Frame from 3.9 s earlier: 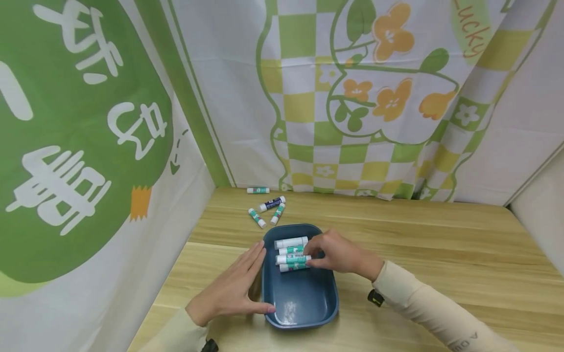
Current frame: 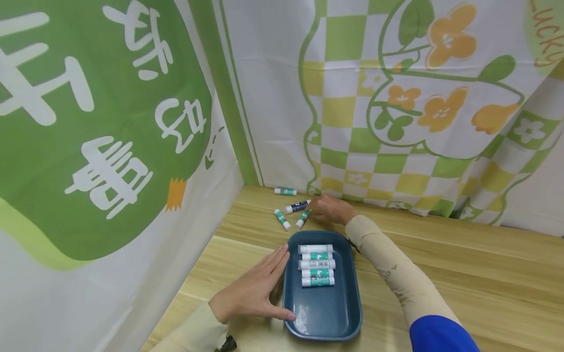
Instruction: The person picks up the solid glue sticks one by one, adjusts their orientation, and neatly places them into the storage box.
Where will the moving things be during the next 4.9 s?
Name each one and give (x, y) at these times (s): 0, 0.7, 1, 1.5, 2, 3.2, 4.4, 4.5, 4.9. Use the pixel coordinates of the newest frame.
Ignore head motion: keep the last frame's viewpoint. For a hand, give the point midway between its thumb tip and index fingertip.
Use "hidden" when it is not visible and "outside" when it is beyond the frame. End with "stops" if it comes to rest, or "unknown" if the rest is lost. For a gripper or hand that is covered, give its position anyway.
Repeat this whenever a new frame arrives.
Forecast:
green and white glue stick: (303, 218) (309, 219) (316, 213) (326, 208) (322, 240) (317, 289) (322, 290) stops
right hand: (302, 214) (310, 217) (316, 215) (324, 211) (323, 241) (320, 288) (335, 283) (337, 287) (334, 291)

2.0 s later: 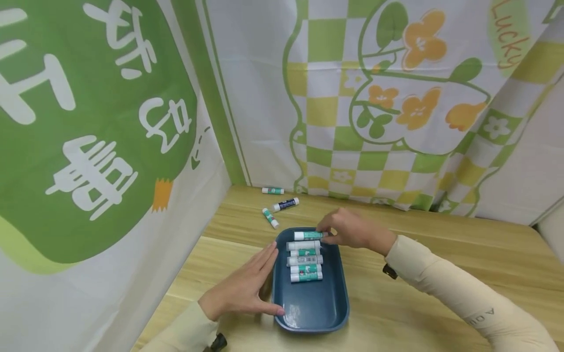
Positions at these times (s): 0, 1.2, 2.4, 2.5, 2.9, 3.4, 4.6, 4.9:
green and white glue stick: (309, 236) (305, 284) (310, 284) stops
right hand: (311, 237) (308, 283) (323, 277) (324, 281) stops

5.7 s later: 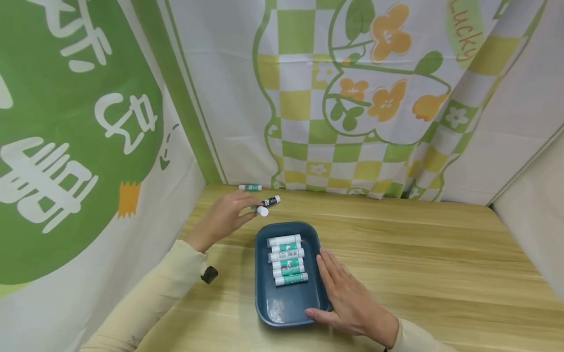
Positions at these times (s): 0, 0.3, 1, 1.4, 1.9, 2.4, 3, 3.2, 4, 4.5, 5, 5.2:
green and white glue stick: (260, 209) (265, 220) (282, 232) (282, 233) (284, 249) (287, 258) (292, 278) (292, 276) (299, 283) (300, 284) (295, 287) (295, 287)
left hand: (254, 210) (260, 221) (279, 232) (278, 232) (274, 246) (278, 258) (281, 268) (283, 274) (286, 279) (288, 281) (285, 266) (273, 234)
right hand: (304, 279) (301, 266) (287, 239) (286, 239) (290, 250) (287, 258) (298, 269) stops

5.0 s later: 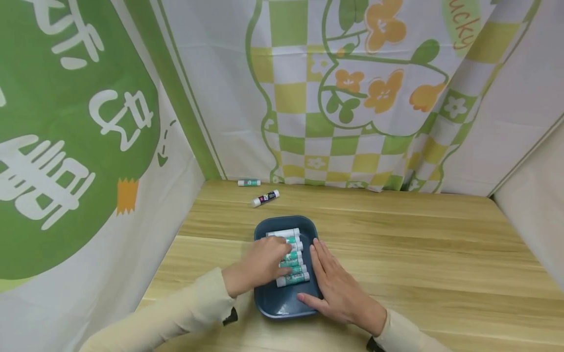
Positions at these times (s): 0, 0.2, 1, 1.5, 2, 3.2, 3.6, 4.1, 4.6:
dark blue glue stick: (266, 198) (266, 198) (266, 198) (266, 196) (266, 197) (269, 224) (283, 250) (297, 281) (298, 287)
left hand: (283, 260) (271, 228) (251, 197) (253, 202) (254, 202) (256, 227) (270, 253) (283, 281) (280, 287)

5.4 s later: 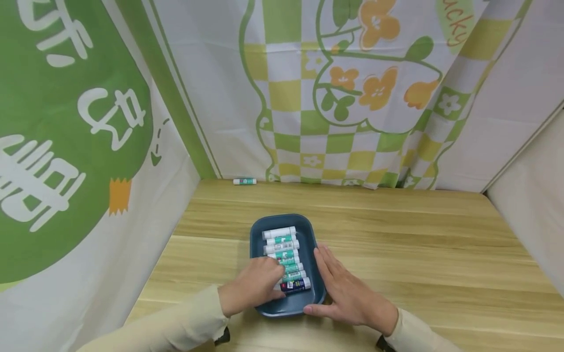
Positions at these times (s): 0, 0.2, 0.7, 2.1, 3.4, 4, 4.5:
green and white glue stick: (244, 181) (244, 181) (244, 181) (247, 183) (246, 179) (253, 203) (268, 235)
left hand: (274, 284) (272, 272) (236, 206) (239, 183) (235, 181) (239, 207) (253, 240)

